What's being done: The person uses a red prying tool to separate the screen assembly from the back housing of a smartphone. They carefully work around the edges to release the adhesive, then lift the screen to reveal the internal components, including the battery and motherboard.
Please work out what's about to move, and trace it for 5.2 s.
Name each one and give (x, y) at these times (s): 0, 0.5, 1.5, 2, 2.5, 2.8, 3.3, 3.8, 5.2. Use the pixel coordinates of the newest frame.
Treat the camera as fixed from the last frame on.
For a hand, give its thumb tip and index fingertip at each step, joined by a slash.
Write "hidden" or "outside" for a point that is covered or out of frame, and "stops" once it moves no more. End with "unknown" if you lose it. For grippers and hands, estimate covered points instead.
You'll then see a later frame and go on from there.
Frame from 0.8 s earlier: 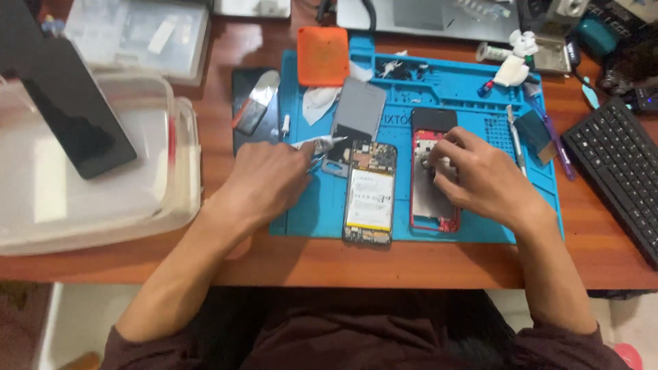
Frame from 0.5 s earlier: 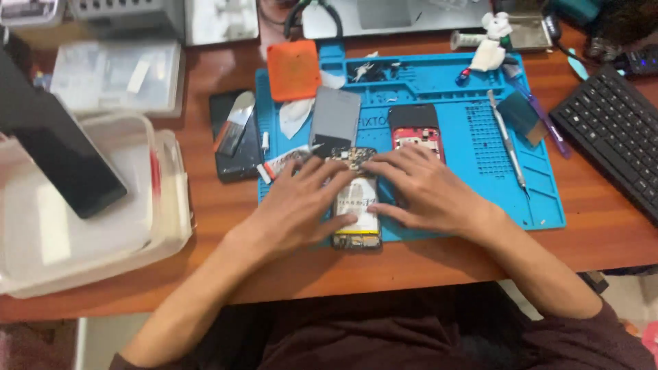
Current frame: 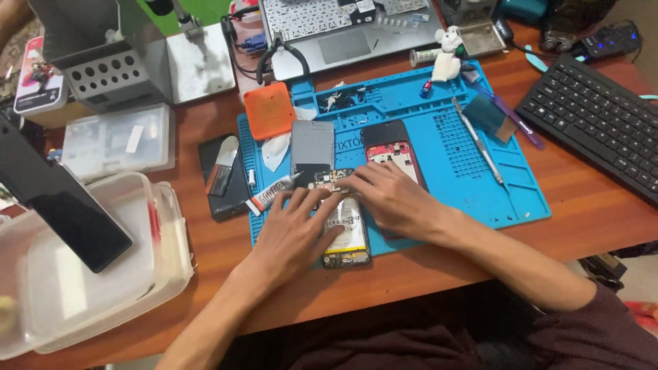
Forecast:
left hand: (337, 227)/(340, 196) (341, 221)/(340, 188) (344, 232)/(337, 182) (344, 235)/(336, 182) (345, 264)/(341, 184) (345, 259)/(341, 184) (348, 255)/(344, 185) (355, 252)/(350, 185) (299, 207)/(302, 195)
right hand: (354, 195)/(338, 188) (355, 190)/(333, 182) (363, 184)/(336, 175) (358, 186)/(332, 175) (358, 187)/(340, 175) (360, 187)/(338, 172) (359, 186)/(337, 170) (357, 184)/(340, 163) (344, 203)/(337, 193)

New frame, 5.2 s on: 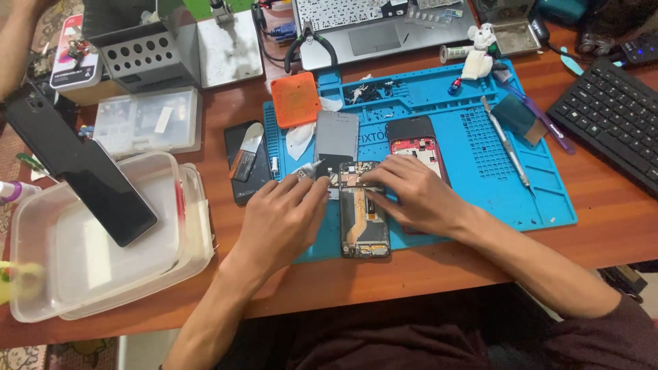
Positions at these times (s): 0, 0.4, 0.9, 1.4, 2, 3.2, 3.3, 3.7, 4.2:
white phone battery with yellow edge: hidden (324, 209) (318, 222) (324, 227) (324, 229) hidden hidden (319, 235) (319, 235)
left hand: (323, 196)/(327, 185) (325, 229)/(329, 217) (335, 254)/(331, 224) (339, 257)/(332, 224) (346, 261)/(332, 214) (357, 228)/(354, 216) (359, 226)/(353, 215) (348, 207)/(340, 197) (342, 205)/(339, 184)
right hand: (367, 195)/(360, 185) (373, 189)/(367, 186) (374, 187)/(373, 184) (378, 187)/(377, 185) (368, 207)/(376, 186) (377, 191)/(370, 175) (375, 196)/(368, 179) (373, 202)/(368, 176) (377, 196)/(369, 171)

